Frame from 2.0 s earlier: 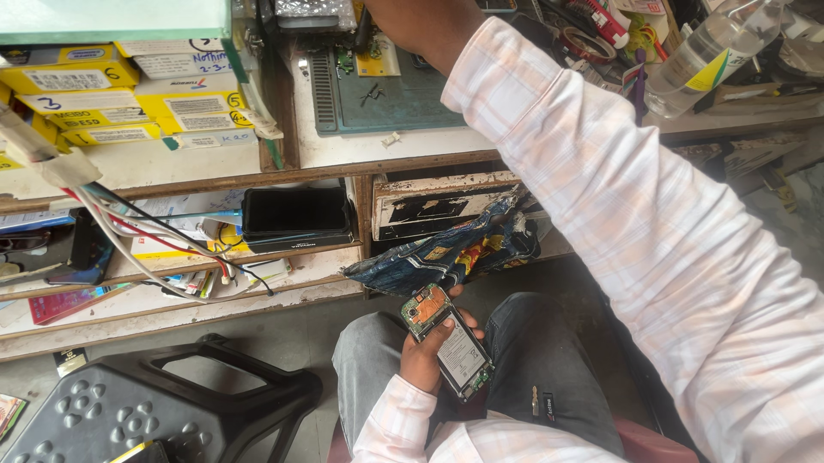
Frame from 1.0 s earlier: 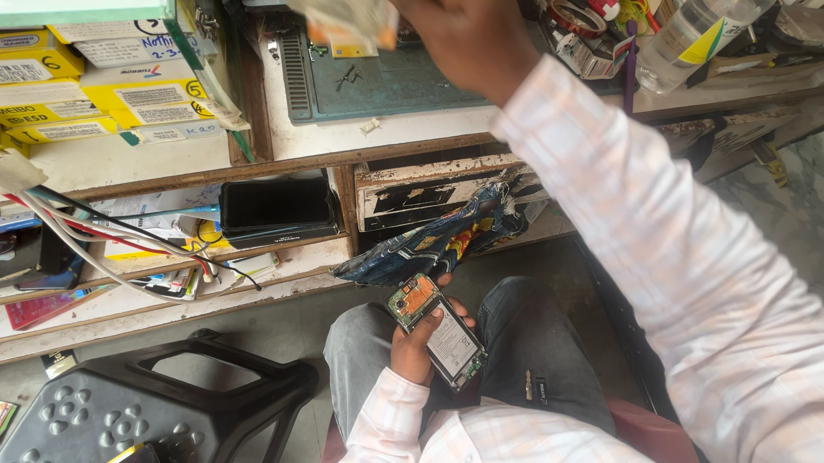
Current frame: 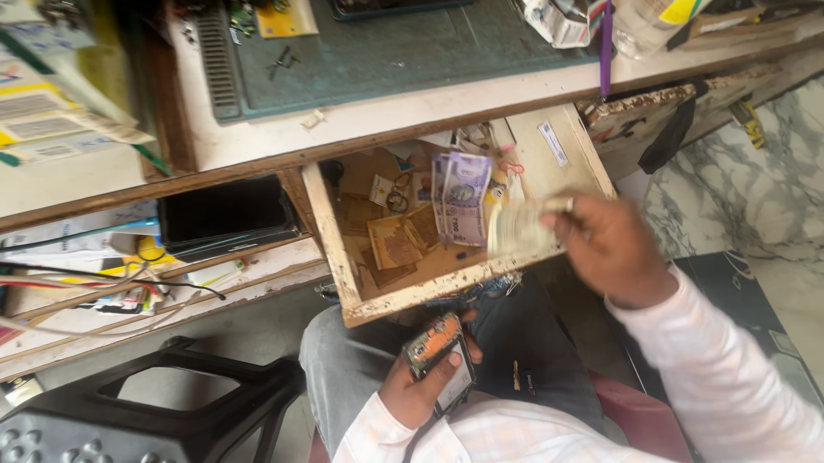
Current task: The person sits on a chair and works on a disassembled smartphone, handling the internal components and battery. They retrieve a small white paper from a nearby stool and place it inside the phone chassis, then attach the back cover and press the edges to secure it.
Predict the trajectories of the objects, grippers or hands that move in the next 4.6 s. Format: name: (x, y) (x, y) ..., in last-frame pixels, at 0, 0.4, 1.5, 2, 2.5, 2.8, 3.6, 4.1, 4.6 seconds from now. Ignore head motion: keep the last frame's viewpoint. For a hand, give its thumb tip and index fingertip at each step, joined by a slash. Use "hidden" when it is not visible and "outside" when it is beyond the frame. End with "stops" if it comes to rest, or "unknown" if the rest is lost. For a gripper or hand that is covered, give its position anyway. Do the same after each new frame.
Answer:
disassembled smartphone with exposed battery: (442, 360) (452, 360) (438, 362) (422, 363) (412, 356) (400, 352) (414, 352) stops
folded beige banknotes: (521, 229) (474, 208) (412, 250) hidden hidden hidden hidden hidden hidden
purple banknotes: (461, 197) (461, 197) (441, 215) (330, 74) hidden hidden hidden hidden hidden
worn white wooden drawer: (457, 231) (413, 202) stops
left hand: (458, 354)/(468, 323) (472, 367)/(482, 342) (457, 368)/(469, 327) (436, 351)/(444, 318) (420, 346)/(426, 298) (397, 337)/(405, 286) (413, 336)/(419, 290) (415, 337)/(423, 296) (413, 335)/(423, 298)
right hand: (545, 216)/(541, 216) (483, 195)/(475, 180) (517, 217)/(513, 194) (452, 58)/(436, 40) unknown

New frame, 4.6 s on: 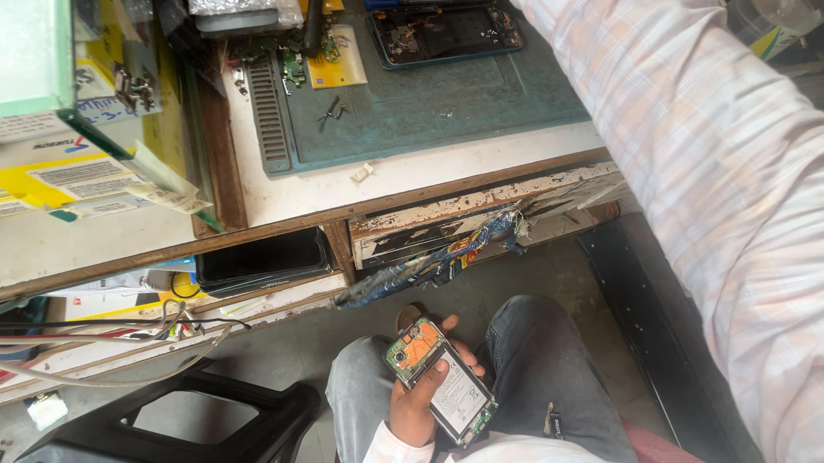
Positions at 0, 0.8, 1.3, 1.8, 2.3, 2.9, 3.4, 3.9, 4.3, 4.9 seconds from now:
disassembled smartphone with exposed battery: (443, 381) (446, 376) (451, 375) (454, 375) (453, 373) (455, 373) (455, 373) (452, 370) (449, 369) (439, 364)
blue-edged phone back frame: (445, 33) (445, 33) (445, 33) (445, 33) (445, 33) (435, 20) (440, 20) outside (493, 51) (476, 69)
left hand: (443, 363)/(451, 322) (448, 355)/(454, 314) (454, 355)/(459, 314) (457, 355)/(462, 313) (457, 354)/(463, 314) (462, 355)/(467, 316) (461, 354)/(465, 314) (455, 352)/(460, 311) (449, 350)/(454, 306) (435, 346)/(437, 304)
right hand: (444, 45)/(442, 35) (476, 46)/(477, 31) (480, 48)/(482, 35) (479, 54)/(484, 39) (479, 44)/(482, 33) (464, 40)/(477, 30) (479, 37)/(488, 26) outside/(520, 0) (531, 26)/(532, 31) (509, 30)/(496, 6)

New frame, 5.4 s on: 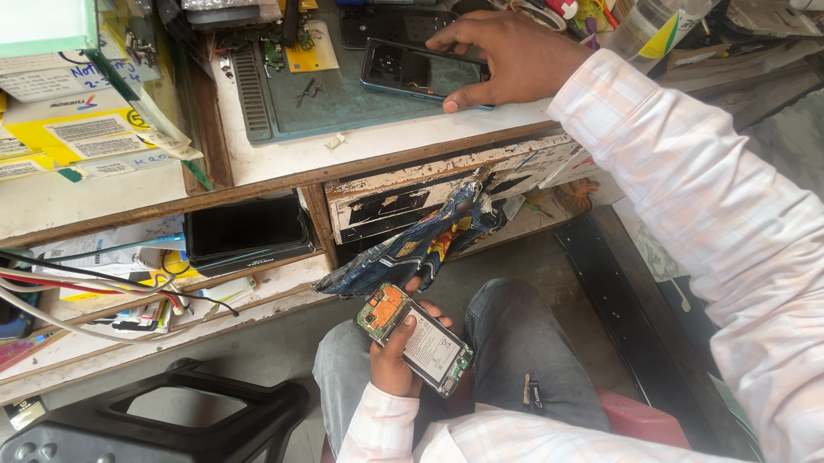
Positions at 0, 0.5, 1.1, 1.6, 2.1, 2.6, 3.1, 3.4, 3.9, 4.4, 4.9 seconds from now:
disassembled smartphone with exposed battery: (416, 338) (417, 338) (408, 334) (404, 339) (407, 346) (403, 347) (405, 347) (404, 347) (407, 348) (405, 350) (402, 354)
blue-edged phone back frame: (425, 72) (424, 59) (412, 191) (381, 332) (385, 343) stops
left hand: (412, 319)/(413, 282) (412, 319)/(411, 280) (368, 323)/(396, 284) (320, 357)/(373, 299) (318, 356)/(367, 291) (319, 353)/(380, 294) (326, 349)/(373, 298) (323, 349)/(366, 297) (323, 348)/(373, 297) (326, 344)/(375, 300) (329, 345)/(372, 302)
right hand: (453, 117)/(437, 43) (450, 104)/(436, 43) (452, 245)/(429, 189) (406, 372)/(389, 329) (405, 386)/(389, 345) (402, 390)/(388, 342) (392, 387)/(380, 345) (391, 381)/(377, 339) (393, 375)/(378, 338) (394, 378)/(381, 349) (391, 386)/(378, 352)

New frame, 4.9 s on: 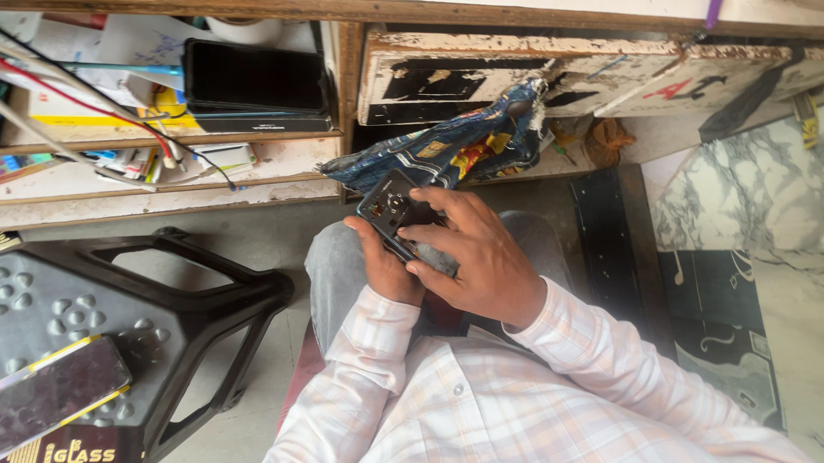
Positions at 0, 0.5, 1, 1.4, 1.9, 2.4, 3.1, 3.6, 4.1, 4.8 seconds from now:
blue-edged phone back frame: (412, 228) (419, 234) (435, 238) (432, 235) (432, 226) (436, 220) (443, 208) (442, 214) (440, 219) (440, 225)
left hand: (347, 223)/(400, 193) (366, 220)/(416, 195) (374, 218)/(421, 193) (376, 221)/(424, 198) (388, 220)/(433, 204) (375, 220)/(432, 201) (379, 216)/(442, 204) stops
right hand: (414, 271)/(407, 234) (426, 259)/(416, 231) (430, 207)/(429, 193) (421, 256)/(431, 226) (428, 270)/(428, 228) (437, 257)/(435, 222) (434, 242)/(431, 213) (434, 250)/(431, 223) (434, 254)/(431, 228) (439, 259)/(433, 228)

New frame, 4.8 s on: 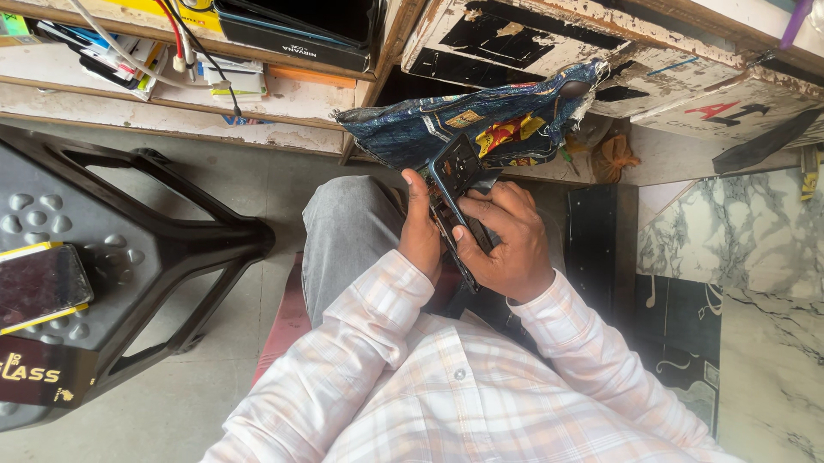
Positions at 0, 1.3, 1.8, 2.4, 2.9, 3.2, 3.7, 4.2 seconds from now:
blue-edged phone back frame: (466, 197) (467, 204) (477, 210) (476, 204) (480, 199) (481, 192) (473, 199) (480, 199)
left hand: (403, 175)/(467, 176) (415, 186)/(470, 184) (409, 188)/(469, 183) (406, 189)/(466, 183) (403, 185)/(467, 187) (400, 185)/(460, 187) (391, 188)/(452, 187) (393, 193)/(451, 191)

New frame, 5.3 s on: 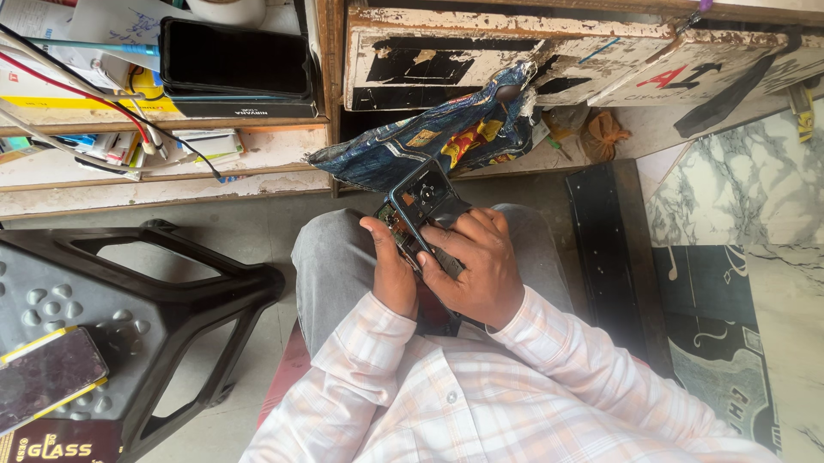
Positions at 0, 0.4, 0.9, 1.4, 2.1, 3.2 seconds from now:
left hand: (363, 226)/(416, 204) (367, 224)/(423, 214) stops

